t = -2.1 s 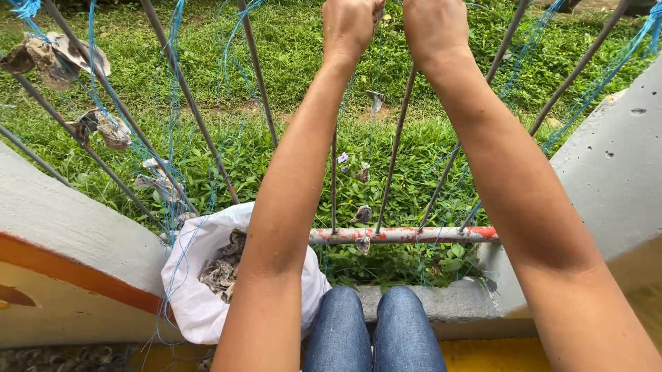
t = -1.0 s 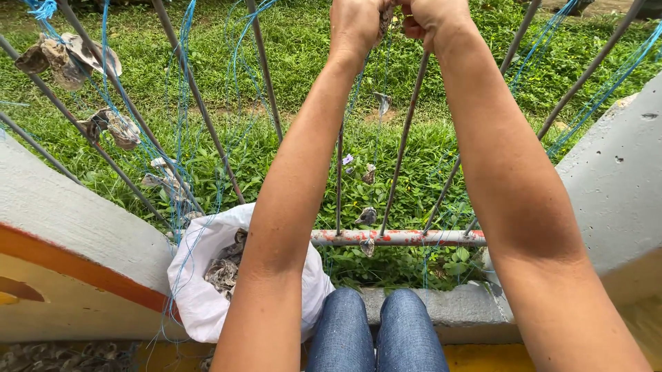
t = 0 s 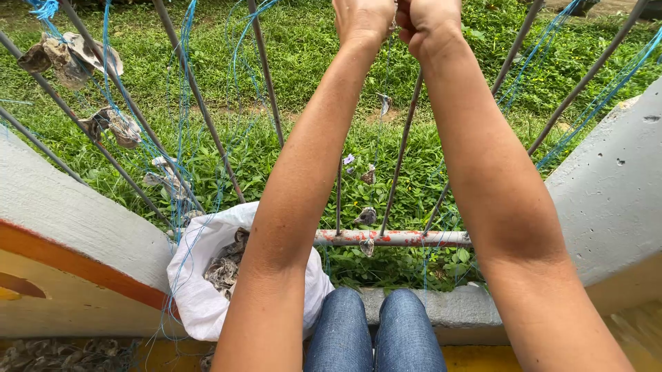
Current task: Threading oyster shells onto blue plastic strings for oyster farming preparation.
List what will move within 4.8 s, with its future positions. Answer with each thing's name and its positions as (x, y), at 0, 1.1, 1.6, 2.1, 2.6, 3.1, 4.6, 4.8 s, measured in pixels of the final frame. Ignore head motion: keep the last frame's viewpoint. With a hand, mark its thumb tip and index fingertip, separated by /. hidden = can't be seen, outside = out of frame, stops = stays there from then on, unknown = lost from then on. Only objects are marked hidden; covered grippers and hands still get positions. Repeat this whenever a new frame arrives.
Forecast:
blue plastic string: (391, 52) (388, 48) (390, 48) (388, 57) (404, 64) (419, 102) (397, 16) (399, 19)
large pale oyster shell: (394, 19) hidden hidden hidden (380, 2) stops
left hand: outside/(374, 1) outside/(381, 11) (387, 5)/(379, 15) outside/(380, 7) outside/(382, 3) (392, 0)/outside outside/(382, 0) outside

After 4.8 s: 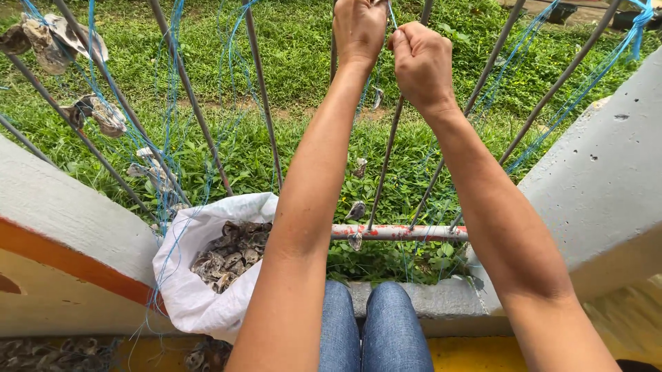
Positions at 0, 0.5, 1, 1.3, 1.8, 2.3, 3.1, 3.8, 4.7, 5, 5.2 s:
blue plastic string: (393, 21) (392, 52) (385, 118) (386, 137) (374, 201) (378, 209) (394, 196) (430, 131) (491, 231) (506, 241) (503, 236)
large pale oyster shell: (375, 3) (363, 10) (365, 35) (365, 35) (365, 35) (365, 35) (365, 35) (365, 35) hidden hidden hidden
round gray-white oyster shell: hidden hidden hidden hidden hidden hidden hidden (257, 264) (311, 238) (328, 254) (346, 267)
left hand: outside/(377, 1) (384, 9)/(377, 5) (389, 85)/(392, 92) (387, 176)/(388, 182) (365, 279)/(366, 286) (367, 319)/(369, 327) (243, 247)/(245, 244) (267, 271)/(262, 265) (291, 241)/(303, 219) (304, 249)/(331, 233) (324, 265)/(352, 247)
right hand: (398, 28)/(394, 42) (394, 72)/(385, 73) (391, 187)/(386, 177) (393, 275)/(389, 260) (398, 353)/(394, 342) (416, 334)/(416, 310) (383, 361)/(380, 359) (387, 353)/(382, 351) (421, 288)/(412, 280) (433, 292)/(427, 283) (429, 289)/(424, 280)

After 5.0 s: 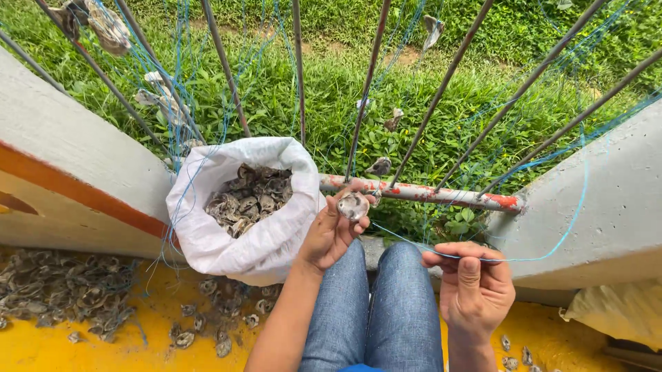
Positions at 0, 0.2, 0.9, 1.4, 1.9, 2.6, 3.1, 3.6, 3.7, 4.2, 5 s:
blue plastic string: (574, 217) (572, 212) (554, 200) (406, 197) (422, 254) (472, 188) (492, 175) (475, 196) (472, 196) (482, 58) outside
round gray-white oyster shell: (353, 206) (371, 222) (377, 238) (375, 242) (390, 210) (421, 53) (433, 44) (434, 36) (438, 30) (436, 40) (429, 35)
left hand: (329, 197)/(358, 184) (348, 217)/(379, 201) (356, 231)/(387, 216) (385, 249)/(382, 238) (406, 218)/(399, 209) (428, 58)/(432, 44) (435, 46)/(442, 34) (437, 41)/(441, 26) (440, 39)/(444, 25) (445, 45)/(447, 36) (436, 38)/(437, 32)
right hand: (470, 260)/(464, 250) (466, 257)/(461, 247) (451, 254)/(444, 246) (398, 245)/(400, 250) (505, 314)/(496, 302) (521, 350)/(512, 336) (529, 333)/(527, 323) outside/(515, 370) (496, 371)/(498, 369) (520, 79)/(523, 78) (474, 46)/(484, 5)

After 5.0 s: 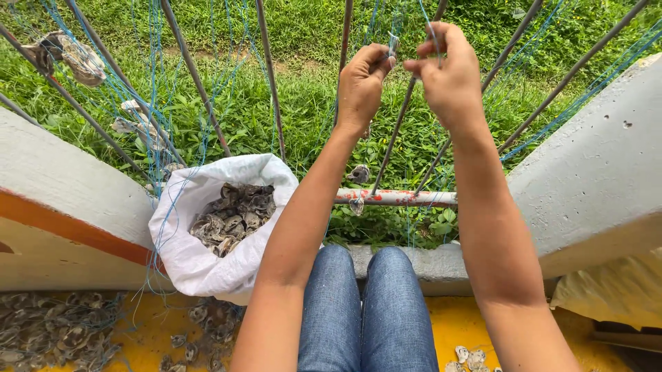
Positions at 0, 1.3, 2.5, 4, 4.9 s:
blue plastic string: (426, 21) (401, 155) (395, 155) (423, 172) (404, 181)
round gray-white oyster shell: (387, 58) (390, 63) (404, 73) stops
left hand: (393, 60)/(393, 55) (400, 60)/(404, 53) (402, 106)/(392, 87) (223, 244)/(222, 252) (207, 214)/(205, 192)
right hand: (427, 66)/(431, 30) (404, 229)/(401, 211) (382, 222)/(374, 217) (416, 287)/(408, 286) (407, 301)/(398, 298)

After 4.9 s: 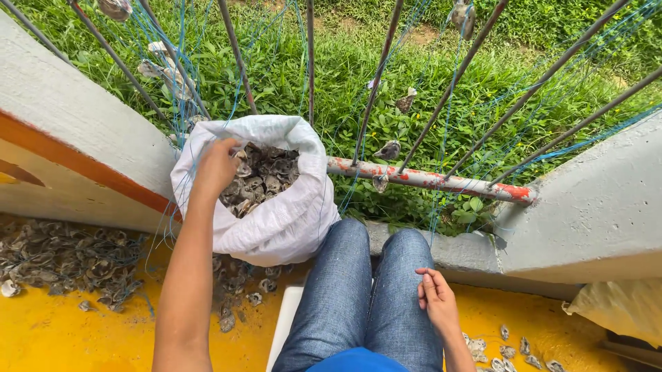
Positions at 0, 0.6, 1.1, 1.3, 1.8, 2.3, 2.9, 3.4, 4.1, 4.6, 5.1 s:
blue plastic string: (443, 155) (454, 184) (525, 169) (534, 174) (522, 175) (476, 181) (406, 184) (427, 187) (477, 139) (469, 55) (457, 48)
rough oval oyster shell: (238, 153) (388, 201) (397, 208) (396, 211) (402, 212) (420, 228) (419, 221) (430, 117) (433, 112) (427, 114) (435, 115)
left hand: (238, 163)/(238, 140) (374, 211)/(380, 186) (379, 211)/(404, 200) (377, 216)/(407, 208) (382, 223)/(403, 211) (409, 239)/(417, 224) (409, 231)/(412, 216) (419, 122)/(419, 105) (427, 114)/(427, 108) stops
right hand: (426, 277)/(416, 273) (449, 255)/(442, 245) (463, 242)/(464, 235) (462, 248)/(466, 242) (460, 247)/(462, 241) (443, 246)/(439, 241) (421, 266)/(419, 260) (434, 262)/(430, 253) (468, 201)/(472, 193) (451, 80)/(445, 83) (446, 100)/(452, 92)

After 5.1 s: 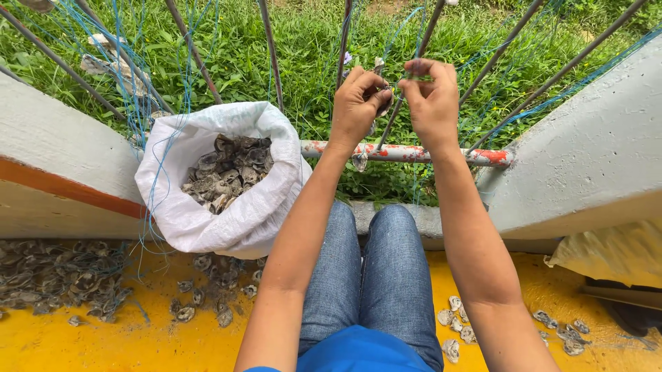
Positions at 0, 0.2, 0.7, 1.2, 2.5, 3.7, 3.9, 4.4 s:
blue plastic string: (409, 21) (402, 44) (393, 159) (395, 168) (375, 175) (388, 172) (389, 171) (383, 171)
rough oval oyster shell: (382, 101) (378, 102) (384, 91) (381, 112) (383, 83) stops
left hand: (388, 95)/(383, 88) (385, 93)/(378, 87) (393, 83)/(389, 76) (393, 106)/(396, 103) (396, 116)/(368, 89) (306, 182)/(307, 175) (232, 166)/(223, 168) (218, 176)/(213, 164)
right hand: (403, 79)/(409, 70) (418, 112)/(413, 100) (395, 218)/(389, 206) (400, 221)/(395, 207) (373, 220)/(369, 210) (398, 247)/(393, 242) stops

